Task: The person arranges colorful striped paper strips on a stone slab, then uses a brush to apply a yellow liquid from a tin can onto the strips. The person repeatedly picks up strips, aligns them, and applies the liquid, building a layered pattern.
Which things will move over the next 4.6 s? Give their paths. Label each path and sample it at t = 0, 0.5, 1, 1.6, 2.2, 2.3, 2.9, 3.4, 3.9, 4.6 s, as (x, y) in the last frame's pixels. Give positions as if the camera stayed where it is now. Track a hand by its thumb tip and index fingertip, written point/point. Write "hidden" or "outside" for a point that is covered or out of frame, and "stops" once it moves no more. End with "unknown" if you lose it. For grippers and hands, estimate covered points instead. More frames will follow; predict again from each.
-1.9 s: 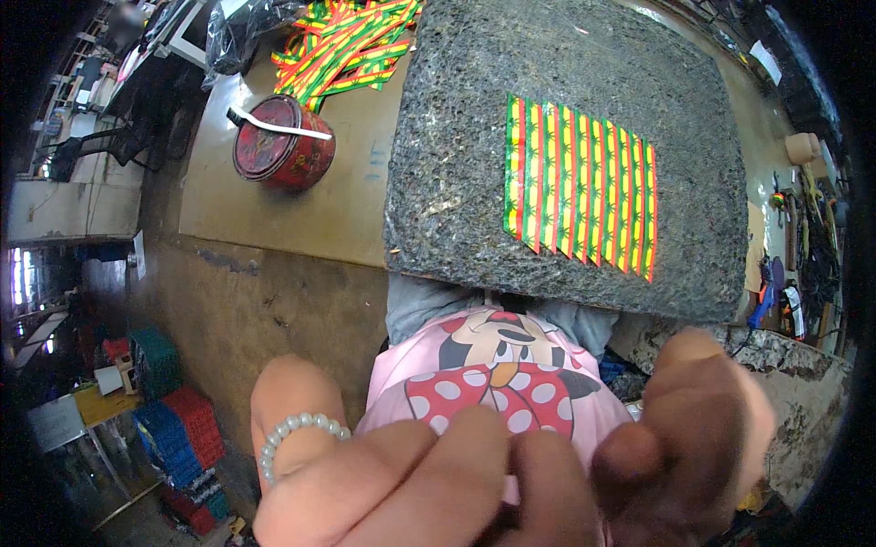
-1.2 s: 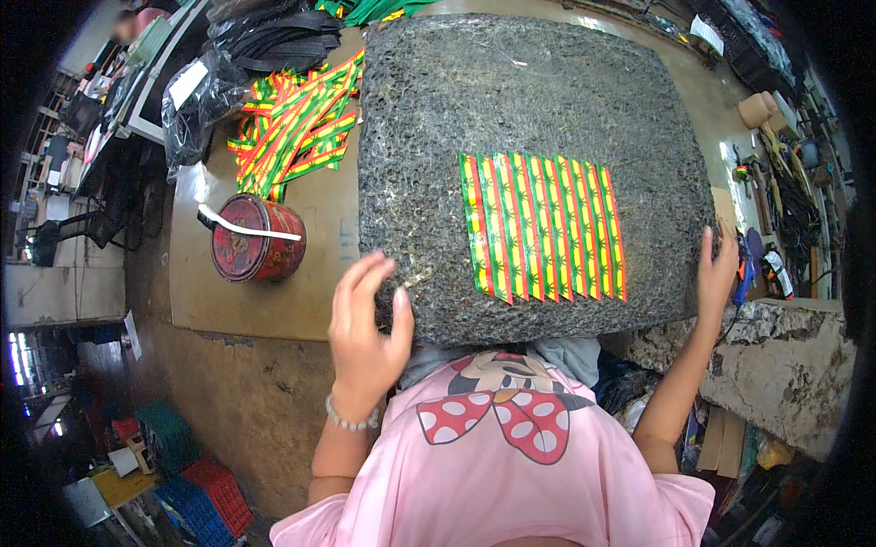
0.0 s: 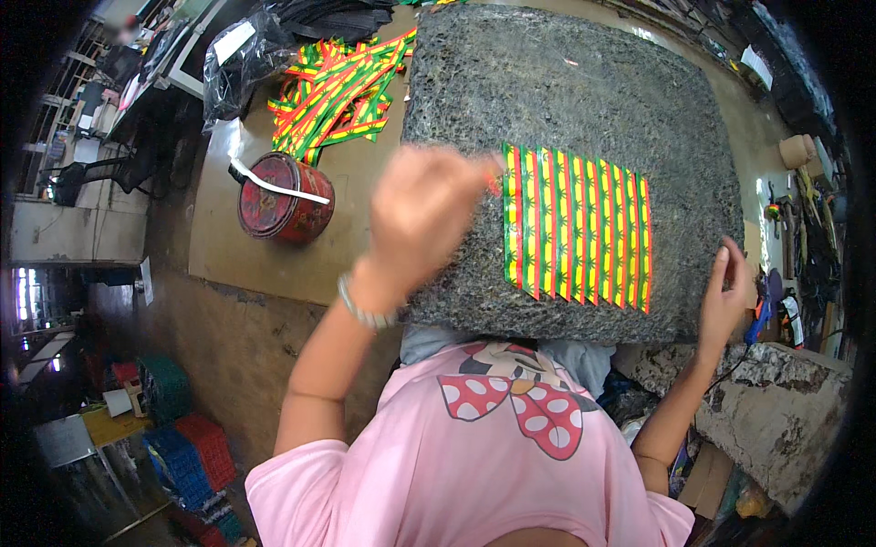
red, yellow and green strip: (491, 178) (485, 279) (417, 238) (409, 224) stops
red, yellow and green strip: hidden hidden hidden hidden hidden hidden (356, 133) (359, 132) (441, 106) (439, 184)
left hand: (472, 191)/(485, 173) (481, 359)/(500, 348) (407, 303)/(396, 285) (417, 293)/(415, 278) (421, 296)/(417, 281) (418, 295)/(415, 283) (437, 264)/(432, 203) (428, 249)/(430, 199) (425, 251)/(425, 195) (423, 246)/(420, 184)
right hand: (719, 257)/(713, 249) (478, 233)/(457, 238) (461, 173)/(449, 156) (418, 163)/(427, 149) (417, 164)/(429, 153) (418, 165)/(429, 155) (422, 160)/(425, 138) (389, 125)/(406, 112) (471, 134)/(465, 123) (469, 239)/(464, 217)

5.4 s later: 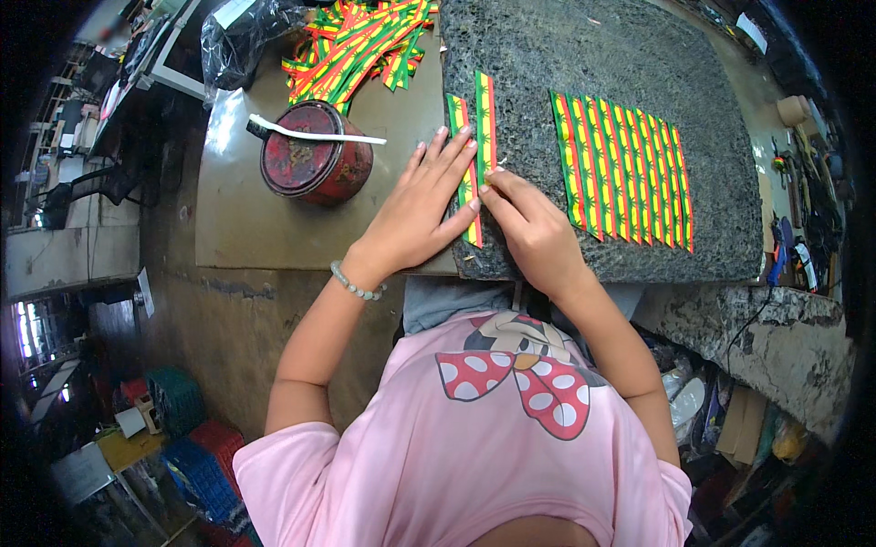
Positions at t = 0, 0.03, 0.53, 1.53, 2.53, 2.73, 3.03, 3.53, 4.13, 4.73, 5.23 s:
red, yellow and green strip: (486, 130) (486, 130) (483, 166) (484, 173) stops
red, yellow and green strip: hidden hidden hidden hidden (590, 299) (643, 432) (606, 324) (662, 86) (559, 275) (509, 206) (510, 178)
red, yellow and green strip: hidden hidden hidden hidden (438, 182) (452, 223) (461, 252) (459, 258) (416, 210) (385, 176) (385, 176)
left hand: (473, 204)/(473, 141) (471, 199)/(472, 139) (492, 184)/(484, 116) (503, 203)/(486, 126) (499, 204)/(485, 121) (498, 204)/(485, 120) (496, 197)/(487, 120) (530, 267)/(543, 274) (460, 149)/(439, 112) (516, 234)/(516, 145) (517, 240)/(523, 157)
right hand: (496, 214)/(489, 187) (497, 217)/(490, 190) (504, 251)/(493, 225) (394, 78)/(377, 67) (609, 235)/(599, 206) (693, 372)/(665, 366) (653, 287)/(644, 253) (715, 77)/(704, 57) (559, 200)/(556, 194) (504, 140)/(503, 133) (500, 114)/(506, 116)

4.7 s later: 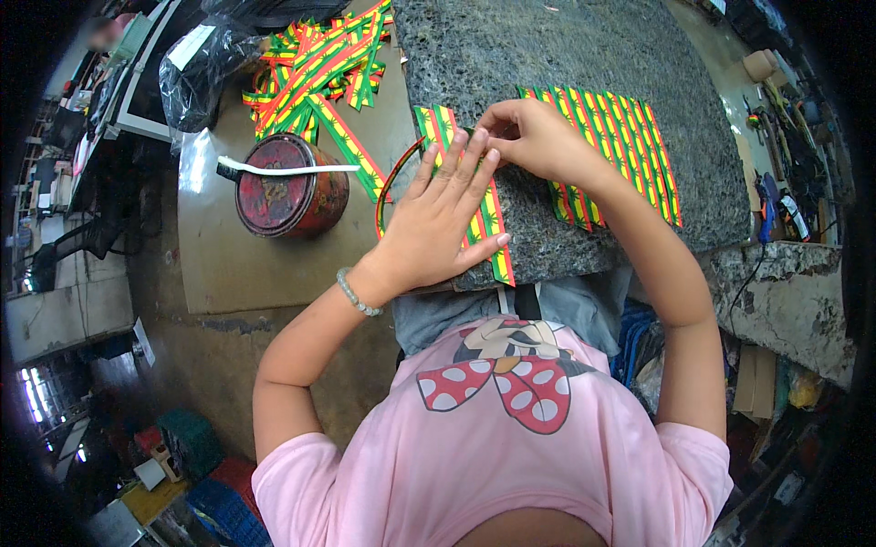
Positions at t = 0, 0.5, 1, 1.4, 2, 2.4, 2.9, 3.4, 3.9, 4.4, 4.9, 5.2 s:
red, yellow and green strip: (493, 212) (490, 183) (482, 181) stops
red, yellow and green strip: (389, 185) (389, 185) (389, 185) (370, 121) (486, 128) (492, 161) (501, 180) stops
left hand: (503, 238)/(491, 148) (505, 244)/(499, 159) (505, 244)/(492, 163) (504, 239)/(495, 156) (487, 176)/(473, 116) (488, 181)/(470, 118) (494, 188)/(474, 119) (506, 201)/(495, 128) (508, 203)/(496, 127) (525, 258)/(543, 201) (527, 268)/(547, 199) (527, 266)/(547, 199)
right hand: (477, 144)/(475, 136) (469, 118)/(475, 119) (373, 143)/(365, 125) (402, 70)/(404, 63) (532, 177)/(532, 164) (518, 230)/(518, 220) (520, 252)/(521, 242) (520, 258)/(520, 249) (544, 205)/(542, 192) (484, 121)/(476, 105) (482, 120)/(485, 108) (478, 115)/(486, 108)

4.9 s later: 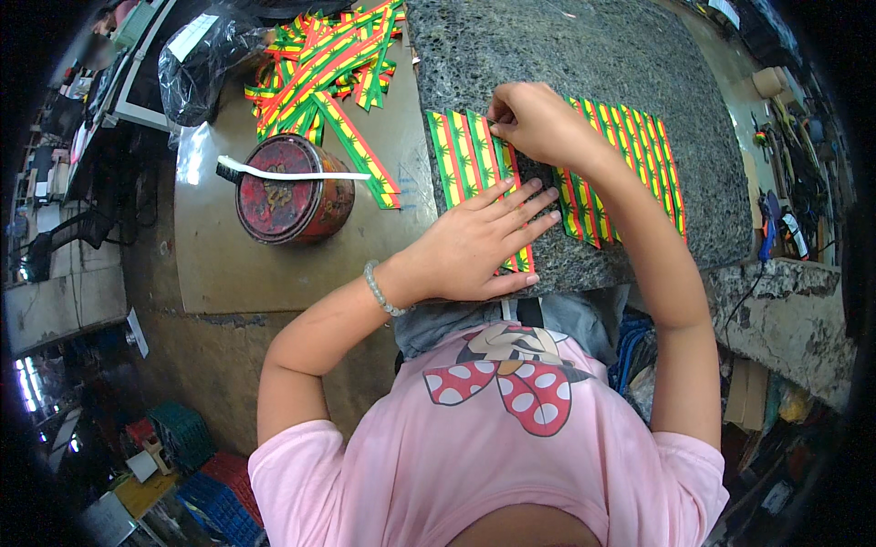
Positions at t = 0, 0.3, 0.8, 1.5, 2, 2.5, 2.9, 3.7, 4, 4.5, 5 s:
red, yellow and green strip: (357, 145) (357, 145) (357, 145) (350, 139) (376, 107) (528, 125) (515, 151) (527, 183) (531, 193) stops
left hand: (533, 280)/(557, 211) (533, 278)/(556, 211) (534, 281)/(555, 210) (539, 282)/(550, 205) (531, 281)/(550, 207) (514, 214)/(508, 152) (512, 215)/(515, 154) (518, 216)/(520, 158) (524, 222)/(516, 172) (520, 228)/(516, 168) (503, 220)/(515, 157)
right hand: (493, 126)/(496, 114) (489, 120)/(497, 113) (487, 119)/(496, 114) (377, 196)/(387, 173) (428, 84)/(420, 76) (543, 192)/(535, 165) (545, 231)/(543, 206) (549, 274)/(544, 242) (470, 187)/(457, 160) (401, 187)/(400, 179) (377, 157)/(375, 145)

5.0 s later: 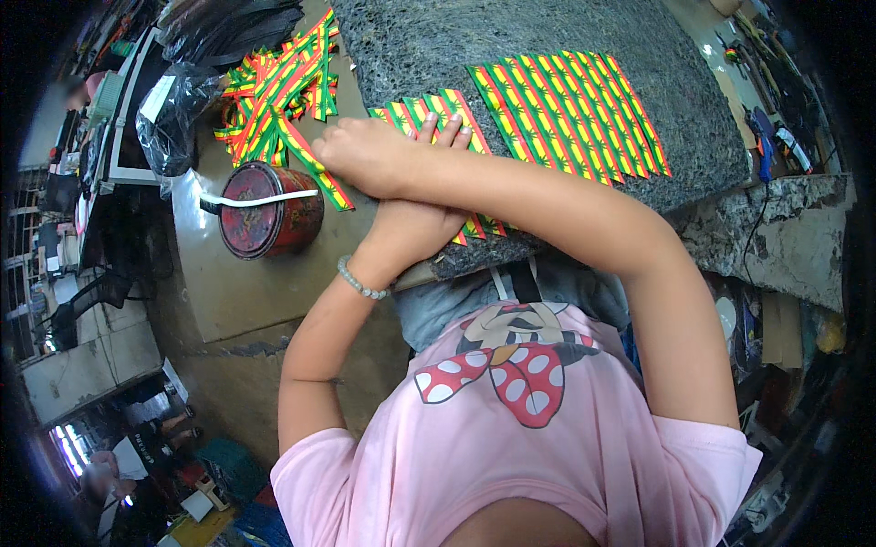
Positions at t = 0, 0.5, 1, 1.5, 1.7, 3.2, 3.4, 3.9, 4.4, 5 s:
red, yellow and green strip: (311, 159) (421, 50) (458, 116) (464, 81) (401, 33) (496, 145) (495, 147) (500, 156) (504, 156) (507, 156)
right hand: (342, 164)/(338, 153) (477, 30)/(471, 16) (530, 189)/(517, 156) (514, 71)/(498, 54) outside (542, 236)/(534, 204) (543, 239)/(533, 204) (544, 249)/(534, 210) (555, 220)/(541, 184) (470, 94)/(469, 82)

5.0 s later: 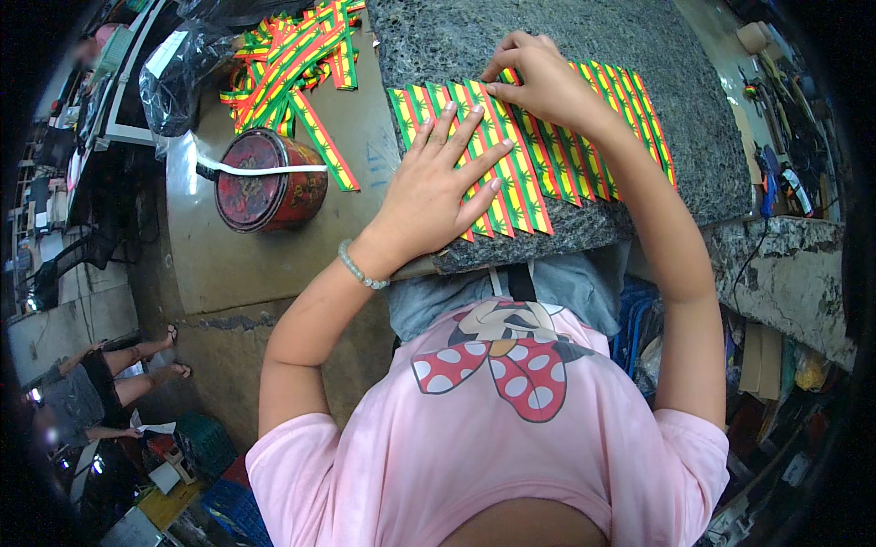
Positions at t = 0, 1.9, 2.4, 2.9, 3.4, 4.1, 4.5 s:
white toothbrush with dark bristles: (260, 171) (260, 171) (260, 171) (365, 3) (531, 37) (296, 92) (260, 150)
round red tin lid: (250, 181) (250, 181) (250, 181) (249, 173) (266, 169) (215, 223) (227, 242)
left hand: (496, 187)/(507, 146) (242, 221)/(194, 209) (316, 179)/(203, 188) (282, 160)/(228, 143) (273, 132)/(256, 134) (151, 212)/(173, 201) (218, 242)/(215, 260)
right hand: (491, 89)/(492, 76) (594, 466)/(559, 445) (316, 167)/(302, 114) (409, 68)/(399, 54) (538, 106)/(516, 90) (282, 137)/(301, 124) (309, 131)/(307, 122)

